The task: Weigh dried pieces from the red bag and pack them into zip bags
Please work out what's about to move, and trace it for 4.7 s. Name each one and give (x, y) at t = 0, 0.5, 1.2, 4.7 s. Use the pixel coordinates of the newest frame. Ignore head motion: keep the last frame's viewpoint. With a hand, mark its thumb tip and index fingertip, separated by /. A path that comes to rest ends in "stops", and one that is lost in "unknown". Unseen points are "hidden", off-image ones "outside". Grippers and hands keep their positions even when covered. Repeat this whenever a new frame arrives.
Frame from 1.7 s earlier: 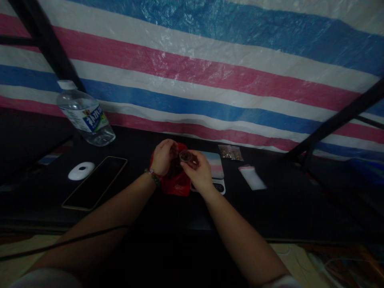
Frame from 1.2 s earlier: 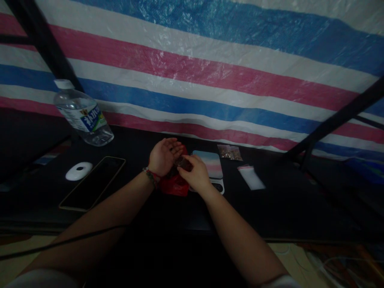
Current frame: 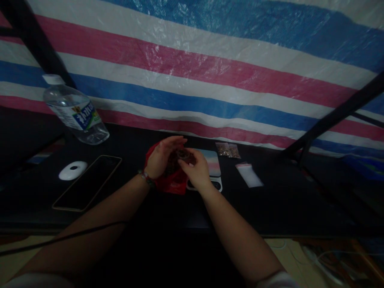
small clear cup: (185, 157) (182, 159) (204, 161) (204, 160)
left hand: (163, 139)/(181, 140) (172, 142)/(177, 152) (178, 156)/(174, 161) (173, 159)/(175, 164)
right hand: (179, 161)/(182, 151) (178, 164)/(180, 155) (206, 162)/(207, 149) (238, 171)/(233, 167)

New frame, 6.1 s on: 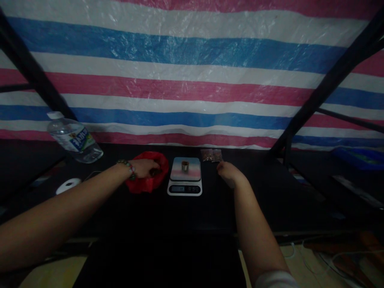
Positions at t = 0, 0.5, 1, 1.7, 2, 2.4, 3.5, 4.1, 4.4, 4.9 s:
left hand: (151, 176)/(159, 175) (154, 175)/(159, 174) (153, 168)/(157, 171) (188, 160)/(194, 161) (187, 160)/(194, 161) (186, 160)/(191, 162) (169, 158)/(172, 161) (152, 177)/(153, 178) unknown

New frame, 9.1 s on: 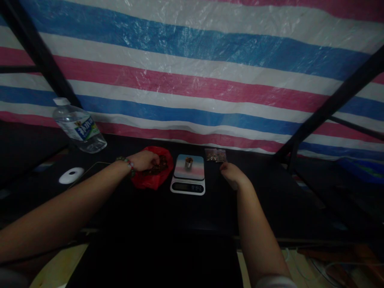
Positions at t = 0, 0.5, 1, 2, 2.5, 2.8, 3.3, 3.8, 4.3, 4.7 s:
left hand: (151, 166)/(157, 167) (158, 162)/(164, 163) (192, 157)/(196, 156) (191, 158)/(197, 159) (190, 157)/(195, 159) (192, 159)/(193, 161) (191, 158)/(192, 161) (173, 148)/(175, 148) (159, 172)/(163, 169) (172, 164)/(175, 159)
right hand: (223, 173)/(220, 171) (223, 173)/(220, 171) (223, 173)/(220, 172) (223, 173)/(219, 172) (223, 173)/(219, 172) (223, 173)/(219, 172) (223, 173)/(219, 172) (225, 169)/(222, 168) (233, 157)/(231, 154) (230, 158)/(228, 154)

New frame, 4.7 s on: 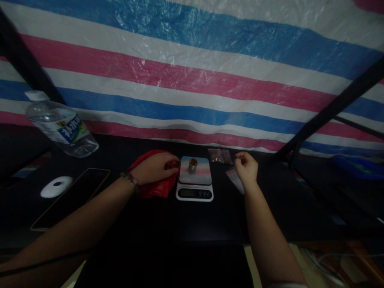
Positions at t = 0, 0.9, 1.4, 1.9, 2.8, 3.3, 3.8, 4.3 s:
left hand: (178, 170)/(180, 163) (194, 168)/(195, 161) (195, 168)/(194, 155) (198, 173)/(196, 156) (159, 176)/(164, 162) (161, 172)/(167, 170) (161, 168)/(164, 169) (160, 164)/(165, 165)

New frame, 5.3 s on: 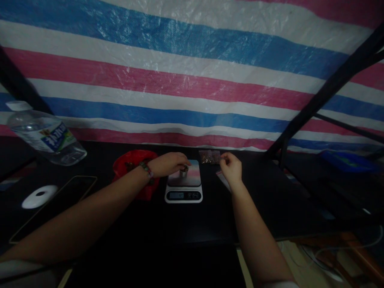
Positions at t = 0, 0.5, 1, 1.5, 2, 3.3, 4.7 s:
small clear cup: (184, 171) (184, 171) (184, 171) (184, 172) (201, 161) (195, 163) (195, 164)
left hand: (185, 167)/(190, 169) (178, 160)/(186, 163) (141, 165)/(146, 166) (152, 172)/(154, 171) (153, 171)/(154, 169) (151, 174)/(153, 174) (152, 169)/(155, 170)
right hand: (223, 161)/(220, 158) (224, 161)/(220, 158) (215, 168)/(212, 166) (185, 176)/(182, 156) (192, 166)/(199, 152) (188, 169)/(193, 154) (188, 169)/(192, 155)

